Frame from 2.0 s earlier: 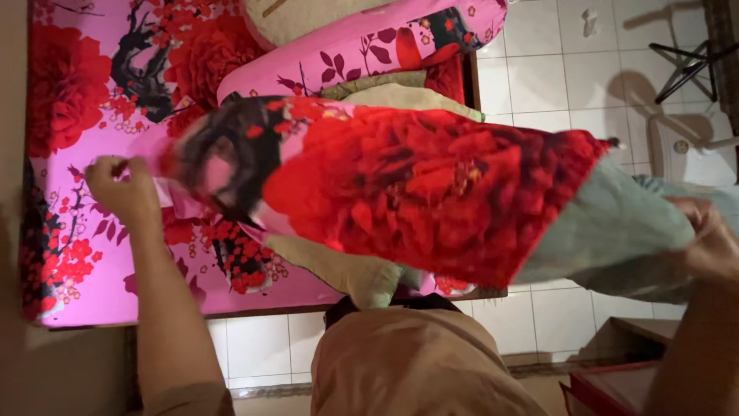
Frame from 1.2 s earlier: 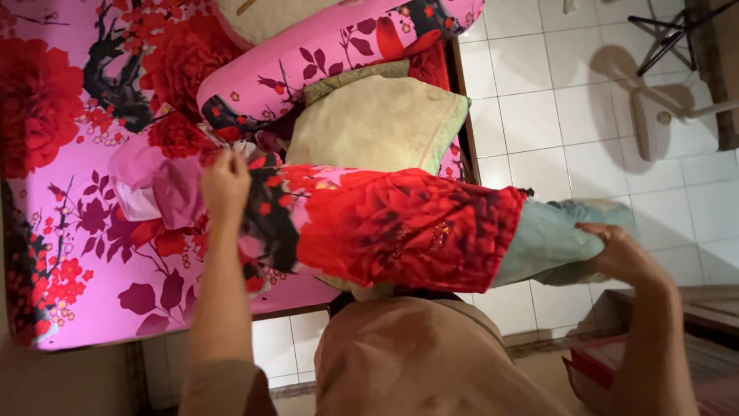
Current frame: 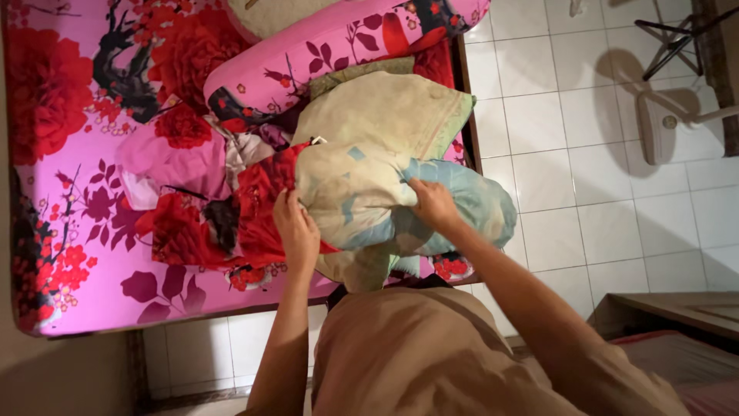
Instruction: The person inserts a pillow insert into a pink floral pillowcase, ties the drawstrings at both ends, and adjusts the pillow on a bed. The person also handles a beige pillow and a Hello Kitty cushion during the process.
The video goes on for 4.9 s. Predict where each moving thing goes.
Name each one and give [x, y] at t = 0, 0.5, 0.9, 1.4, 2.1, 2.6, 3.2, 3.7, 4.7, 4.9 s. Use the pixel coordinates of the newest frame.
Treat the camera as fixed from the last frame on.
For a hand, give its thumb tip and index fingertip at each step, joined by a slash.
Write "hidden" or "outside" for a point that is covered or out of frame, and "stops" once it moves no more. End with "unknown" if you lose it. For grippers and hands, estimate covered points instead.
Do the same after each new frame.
red and pink floral bolster cover: [237, 220] [200, 229] [225, 233] [227, 245] [128, 165] [166, 195] stops
blue and beige bolster insert: [393, 202] [375, 220] [399, 217] [465, 202] [389, 248] [329, 224] [347, 225] [350, 251] [388, 216] [388, 216]
pink floral bolster with drawstring: [344, 49] [344, 49] [344, 49] [344, 49] [344, 49] [344, 49] [344, 49] [344, 49] [346, 53] [325, 33]
left hand: [304, 210]/[293, 190] [223, 203]/[222, 194] [209, 199]/[214, 187] [164, 293]/[159, 278] [7, 76]/outside [252, 187]/[236, 163] [293, 252]/[282, 225] [328, 289]/[310, 247] [231, 100]/[243, 114] [229, 64]/[242, 81]
right hand: [411, 205]/[409, 179] [452, 221]/[457, 196] [504, 210]/[498, 206] [576, 176]/[554, 165] [447, 228]/[448, 215] [331, 255]/[326, 208] [410, 203]/[405, 175] [419, 254]/[418, 200] [369, 152]/[391, 125] [366, 148]/[387, 122]

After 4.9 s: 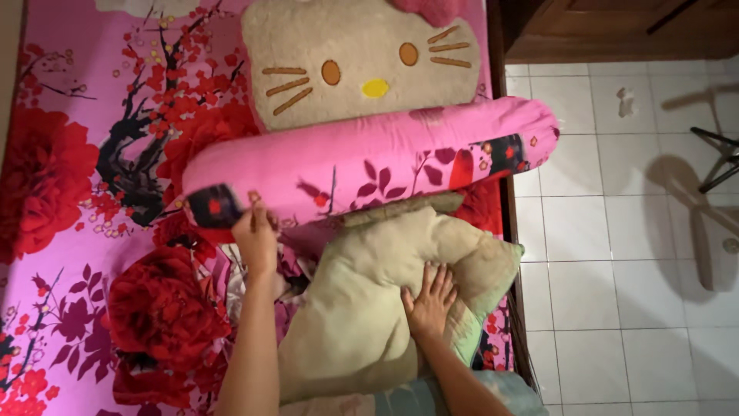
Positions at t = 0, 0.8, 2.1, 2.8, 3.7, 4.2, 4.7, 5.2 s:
pink floral bolster with drawstring: [372, 162] [390, 163] [424, 374] outside outside outside outside hidden
left hand: [262, 204]/[273, 220] [290, 203]/[304, 218] [252, 265]/[228, 246] outside/[491, 391] outside outside outside outside
right hand: [403, 288]/[430, 263] [474, 180]/[461, 196] [305, 388]/[310, 390] outside outside outside outside outside

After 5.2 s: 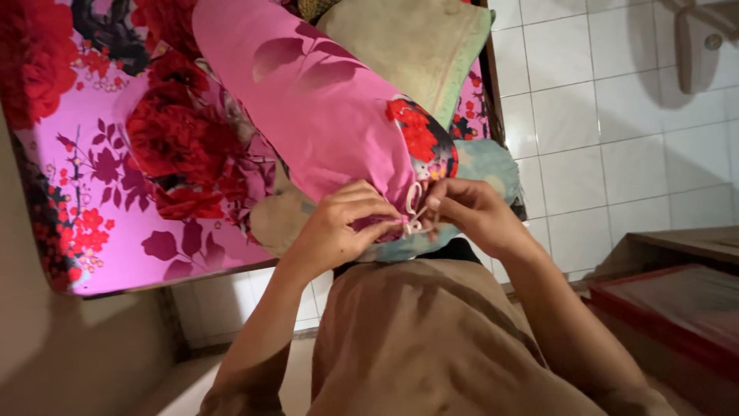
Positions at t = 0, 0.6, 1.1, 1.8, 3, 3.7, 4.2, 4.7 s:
pink floral bolster with drawstring: [318, 102] [317, 84] [338, 69] [340, 72] [343, 86] [346, 88] [344, 83] [341, 84]
left hand: [394, 228]/[396, 215] [409, 190]/[391, 175] [442, 175]/[426, 161] [444, 197]/[445, 175] [428, 218]/[432, 210] [418, 204]/[419, 197] [420, 211]/[424, 200] [418, 219]/[415, 213]
right hand: [434, 197]/[430, 212] [426, 177]/[427, 184] [460, 201]/[460, 178] [456, 177]/[450, 180] [457, 184]/[453, 185] [449, 200]/[444, 182] [438, 199]/[438, 191] [434, 197]/[435, 191]

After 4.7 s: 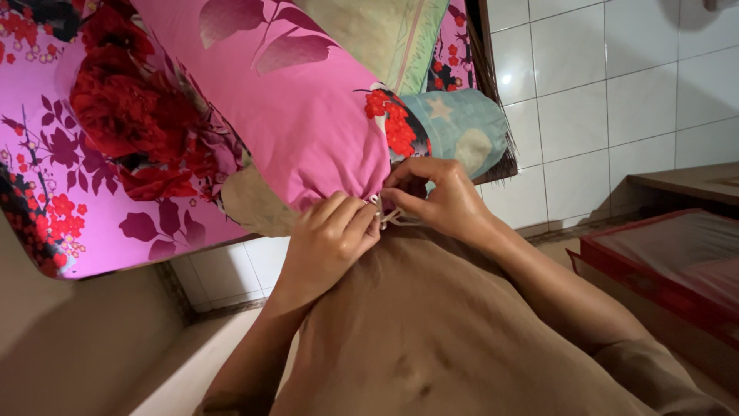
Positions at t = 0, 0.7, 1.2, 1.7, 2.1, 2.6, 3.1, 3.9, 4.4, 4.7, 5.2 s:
pink floral bolster with drawstring: [268, 75] [272, 75] [276, 67] [277, 60] stops
left hand: [371, 221]/[365, 216] [379, 221]/[372, 213] [377, 198]/[372, 183] [397, 200]/[394, 183] [398, 207]/[396, 196] [392, 208]/[389, 198] [393, 210]/[389, 190] [388, 193]/[380, 190] [389, 201]/[385, 187] [391, 206]/[388, 188] [390, 189]/[384, 186]
right hand: [389, 195]/[390, 188] [394, 226]/[391, 213] [388, 205]/[394, 189] [404, 199]/[410, 186] [407, 201]/[411, 190] [405, 208]/[405, 190] [404, 206]/[405, 191] [405, 200]/[405, 186] [398, 198]/[401, 185] [398, 201]/[402, 188] [405, 200]/[405, 188]

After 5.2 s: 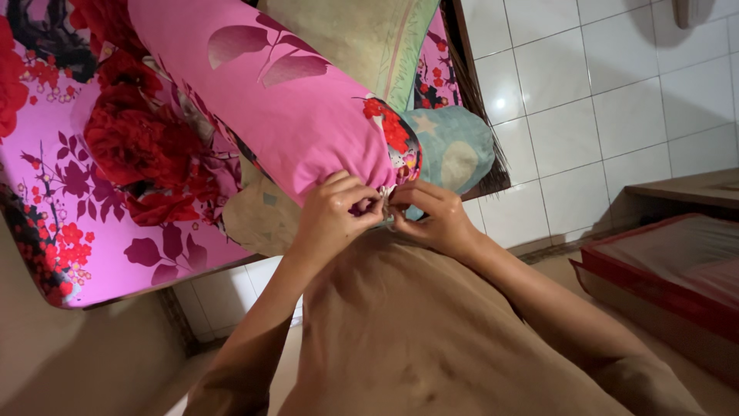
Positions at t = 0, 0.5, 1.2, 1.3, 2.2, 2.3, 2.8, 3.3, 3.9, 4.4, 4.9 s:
left hand: [379, 204]/[373, 201] [381, 220]/[377, 197] [381, 203]/[375, 198] [381, 204]/[374, 198] [383, 203]/[376, 197] [383, 203]/[377, 198] [383, 211]/[375, 203] [382, 209]/[374, 202] [379, 226]/[378, 205] [372, 218]/[368, 219] [350, 215]/[313, 223]
right hand: [394, 214]/[393, 202] [391, 214]/[389, 201] [395, 218]/[391, 204] [392, 218]/[391, 205] [402, 211]/[403, 201] [403, 213]/[404, 202] [409, 217]/[406, 209] [402, 224]/[403, 209] [453, 225]/[456, 229] [420, 205]/[416, 196] [412, 239]/[411, 227]

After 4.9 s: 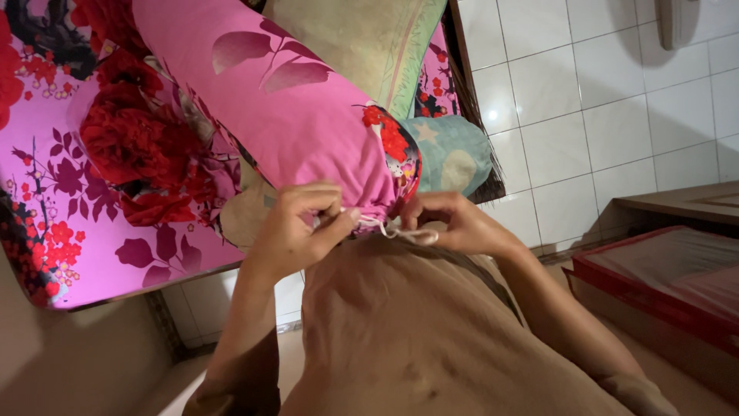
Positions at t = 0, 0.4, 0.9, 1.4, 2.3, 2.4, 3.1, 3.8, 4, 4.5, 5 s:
pink floral bolster with drawstring: [273, 95] [272, 95] [273, 96] [271, 98] [266, 102] [263, 103] [262, 102] [270, 97] [275, 87] [300, 70] [300, 68]
left hand: [354, 215]/[317, 222] [382, 228]/[378, 212] [371, 244]/[389, 225] [367, 265]/[370, 251] [367, 266]/[368, 252] [365, 265]/[365, 252] [366, 237]/[367, 219] [363, 214]/[383, 200] [363, 176]/[375, 158] [385, 123]/[386, 111] [379, 149]/[382, 137]
right hand: [412, 240]/[412, 229] [406, 229]/[403, 216] [417, 224]/[418, 216] [397, 226]/[394, 223] [406, 230]/[407, 220] [414, 225]/[415, 217] [387, 231]/[379, 215] [395, 221]/[393, 215] [397, 193]/[392, 191] [437, 140]/[438, 148] [459, 152]/[459, 134]

